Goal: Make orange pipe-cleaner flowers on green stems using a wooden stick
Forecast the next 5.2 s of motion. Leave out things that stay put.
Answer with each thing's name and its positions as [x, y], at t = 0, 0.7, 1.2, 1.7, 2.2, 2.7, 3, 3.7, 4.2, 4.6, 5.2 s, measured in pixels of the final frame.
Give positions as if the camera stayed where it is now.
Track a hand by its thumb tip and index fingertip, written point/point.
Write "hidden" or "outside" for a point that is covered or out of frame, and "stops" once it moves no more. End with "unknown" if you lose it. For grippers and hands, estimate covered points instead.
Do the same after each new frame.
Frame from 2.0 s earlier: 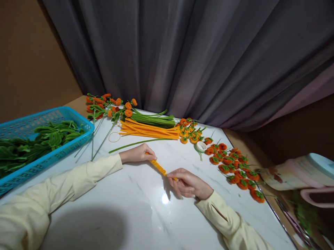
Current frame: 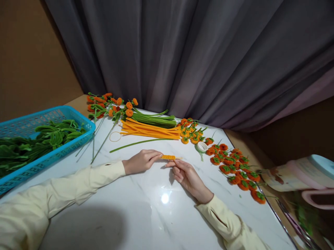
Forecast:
wooden stick wrapped with orange pipe cleaner: [169, 158] [163, 162] [159, 169] [164, 166] [168, 164] [169, 160] [170, 157] [169, 158] [170, 160] [168, 165] [168, 169]
left hand: [159, 157]/[164, 158] [158, 156]/[157, 160] [157, 162]/[154, 166] [160, 155]/[149, 159] [162, 155]/[158, 160] [162, 152]/[158, 158] [164, 153]/[163, 158] [164, 154]/[163, 160] [161, 158]/[166, 159] [159, 160]/[164, 163] [159, 163]/[164, 166]
right hand: [175, 160]/[169, 164] [170, 165]/[171, 177] [173, 180]/[171, 185] [172, 166]/[174, 177] [181, 167]/[176, 172] [180, 165]/[173, 170] [179, 159]/[173, 166] [177, 159]/[173, 169] [179, 159]/[174, 169] [176, 167]/[171, 177] [176, 173]/[179, 185]

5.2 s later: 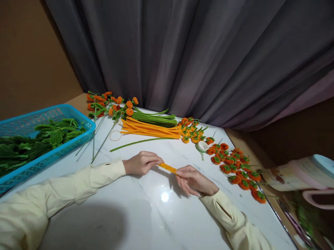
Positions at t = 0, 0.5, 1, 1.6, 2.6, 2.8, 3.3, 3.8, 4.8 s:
wooden stick wrapped with orange pipe cleaner: [169, 168] [165, 155] [167, 147] [177, 150] [179, 149] [179, 151] [179, 149] [180, 143] [179, 148]
left hand: [160, 162]/[164, 166] [159, 141]/[162, 144] [169, 125]/[174, 134] [189, 134]/[191, 139] [190, 137]/[187, 146] [191, 137]/[187, 146] [189, 140]/[187, 148] [184, 135]/[188, 144] [184, 140]/[186, 149]
right hand: [176, 172]/[180, 185] [172, 165]/[171, 176] [168, 162]/[163, 171] [172, 160]/[165, 168] [174, 159]/[165, 165] [174, 159]/[166, 167] [175, 159]/[166, 165] [176, 159]/[166, 162] [171, 161]/[171, 166]

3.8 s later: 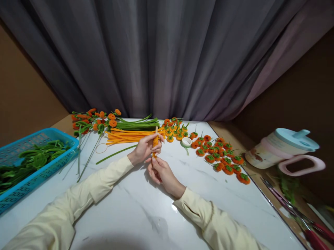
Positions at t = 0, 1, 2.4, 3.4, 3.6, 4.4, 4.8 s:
wooden stick wrapped with orange pipe cleaner: [156, 142] [155, 147] [163, 152] [149, 140] [142, 140] [135, 172] [135, 174]
left hand: [158, 134]/[162, 141] [158, 139]/[160, 146] [167, 152]/[168, 155] [154, 133]/[157, 138] [148, 132]/[152, 137] [142, 160]/[150, 165] [142, 163]/[151, 168]
right hand: [152, 157]/[147, 163] [150, 160]/[152, 165] [157, 159]/[158, 168] [146, 144]/[148, 152] [138, 141]/[143, 147] [129, 172]/[138, 183] [130, 176]/[134, 189]

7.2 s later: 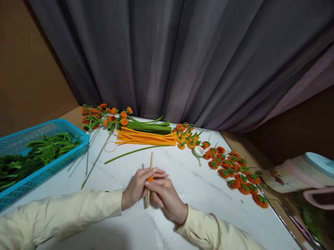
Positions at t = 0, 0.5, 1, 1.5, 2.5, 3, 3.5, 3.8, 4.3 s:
left hand: [157, 168]/[165, 174] [158, 167]/[164, 175] [158, 167]/[164, 176] [158, 166]/[163, 177] [156, 167]/[164, 173] [156, 165]/[164, 171] [156, 163]/[162, 172] [156, 161]/[161, 171] [155, 159]/[161, 169]

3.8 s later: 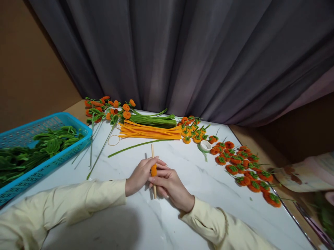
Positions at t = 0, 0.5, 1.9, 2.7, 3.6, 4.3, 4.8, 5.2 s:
wooden stick wrapped with orange pipe cleaner: [154, 170] [153, 168] [155, 168] [155, 170] [156, 156] [158, 155] [154, 154] [152, 151]
left hand: [160, 156]/[165, 166] [158, 154]/[165, 164] [160, 155]/[166, 165] [159, 157]/[167, 163] [163, 156]/[166, 156] [166, 154]/[167, 161] [159, 148]/[156, 153] [155, 141]/[153, 149]
right hand: [149, 176]/[149, 185] [151, 172]/[150, 184] [151, 172]/[151, 185] [152, 174]/[151, 186] [152, 176]/[147, 177] stops

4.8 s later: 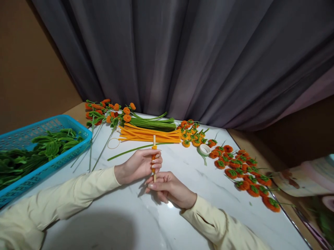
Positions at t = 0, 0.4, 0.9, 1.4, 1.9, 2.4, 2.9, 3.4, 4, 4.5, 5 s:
wooden stick wrapped with orange pipe cleaner: [154, 158] [153, 155] [154, 160] [153, 161] [161, 184] [174, 206] [167, 180] [168, 178] [164, 171] [164, 175] [163, 177]
white tape roll: [205, 149] [205, 149] [205, 149] [205, 149] [205, 149] [205, 149] [202, 151] [184, 183] [178, 191] [176, 186] [173, 185]
left hand: [159, 152]/[156, 156] [156, 144]/[154, 153] [161, 144]/[163, 154] [159, 143]/[160, 157] [160, 166]/[165, 182] [170, 222]/[166, 222] [168, 195]/[171, 189] [171, 186]/[167, 187] [171, 182]/[164, 180] [169, 183]/[165, 183] [166, 169]/[165, 179]
right hand: [150, 185]/[147, 184] [151, 183]/[147, 183] [150, 185]/[148, 185] [152, 178]/[148, 185] [163, 198]/[165, 213] [190, 184]/[190, 185] [205, 152]/[199, 150] [195, 181]/[191, 173] [170, 204]/[170, 187] [174, 189]/[174, 181] [171, 186]/[170, 187]

